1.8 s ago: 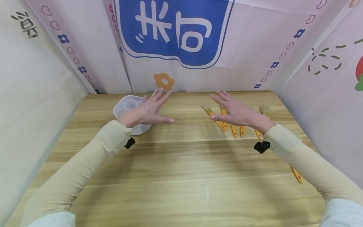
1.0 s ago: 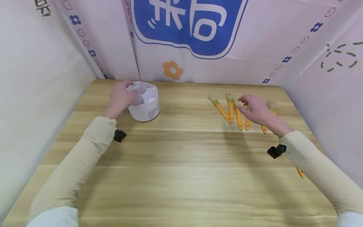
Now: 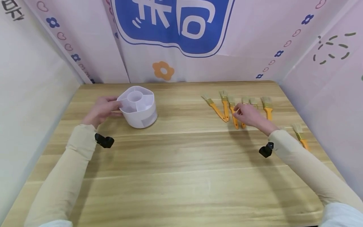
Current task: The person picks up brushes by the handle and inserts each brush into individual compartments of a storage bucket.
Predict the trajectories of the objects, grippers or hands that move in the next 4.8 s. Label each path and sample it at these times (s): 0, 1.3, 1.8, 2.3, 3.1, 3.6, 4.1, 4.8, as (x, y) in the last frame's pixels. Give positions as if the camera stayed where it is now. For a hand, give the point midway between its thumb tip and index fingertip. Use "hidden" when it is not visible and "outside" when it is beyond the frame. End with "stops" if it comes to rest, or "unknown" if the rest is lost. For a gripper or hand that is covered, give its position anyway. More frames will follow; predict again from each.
white compartmented storage bucket: (138, 108) (170, 116) (182, 118) (188, 121) stops
orange-handled paintbrush: (214, 107) (214, 107) (214, 107) (214, 108) (216, 110) (217, 103) (212, 89) (199, 112)
left hand: (119, 101) (152, 110) (163, 113) (170, 114) stops
right hand: (228, 112) (211, 109) (211, 112) (212, 113) (214, 115) (215, 110) (206, 99) (192, 115)

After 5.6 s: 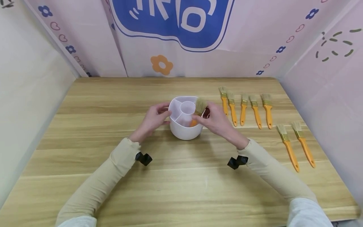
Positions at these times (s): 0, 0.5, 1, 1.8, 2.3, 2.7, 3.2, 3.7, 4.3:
right hand: (191, 115) (211, 97) unknown

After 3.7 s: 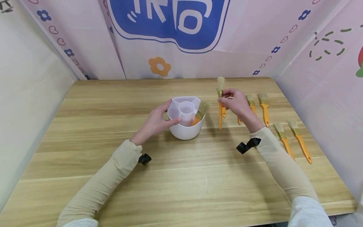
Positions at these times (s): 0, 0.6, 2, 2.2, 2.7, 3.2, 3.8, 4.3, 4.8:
orange-handled paintbrush: (221, 103) (217, 102) (209, 97) (206, 94) (196, 102) (195, 108) (195, 110) stops
right hand: (215, 97) (211, 96) (203, 94) (200, 91) (192, 101) (191, 106) (189, 112) stops

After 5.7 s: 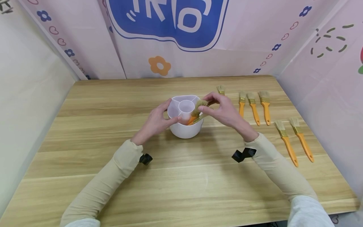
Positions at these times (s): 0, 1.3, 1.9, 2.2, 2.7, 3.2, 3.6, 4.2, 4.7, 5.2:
orange-handled paintbrush: (221, 92) (221, 92) (221, 92) (222, 100) (225, 100) (228, 100) (230, 102) (236, 105) (235, 107) (240, 108)
left hand: (171, 108) (171, 108) (171, 109) (171, 109) (170, 109) (167, 107) (169, 112) stops
right hand: (196, 106) (222, 103) (218, 102) (217, 101) (218, 101) (219, 100) (221, 102) (222, 100) stops

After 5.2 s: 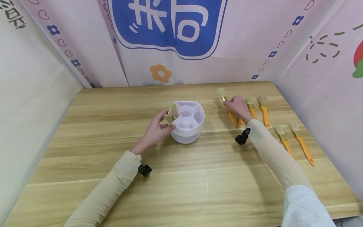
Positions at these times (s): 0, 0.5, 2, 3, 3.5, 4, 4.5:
orange-handled paintbrush: (227, 107) (227, 107) (212, 90) (198, 100) (195, 106) (193, 112) (190, 112)
right hand: (222, 105) (222, 105) (206, 89) (194, 99) (190, 107) (187, 115) (187, 119)

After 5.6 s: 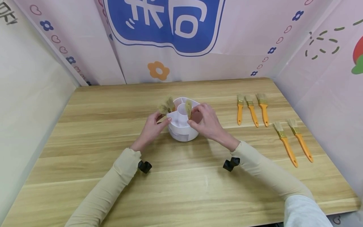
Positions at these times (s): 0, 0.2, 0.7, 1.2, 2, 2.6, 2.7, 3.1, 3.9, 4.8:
orange-handled paintbrush: (240, 110) (240, 110) (240, 110) (240, 110) (240, 110) (240, 110) (240, 110) (240, 110) (240, 112) (230, 99)
right hand: (185, 117) (186, 118) (185, 118) (196, 110) (227, 100) (236, 102) (236, 103) (237, 106) (235, 105) (227, 92)

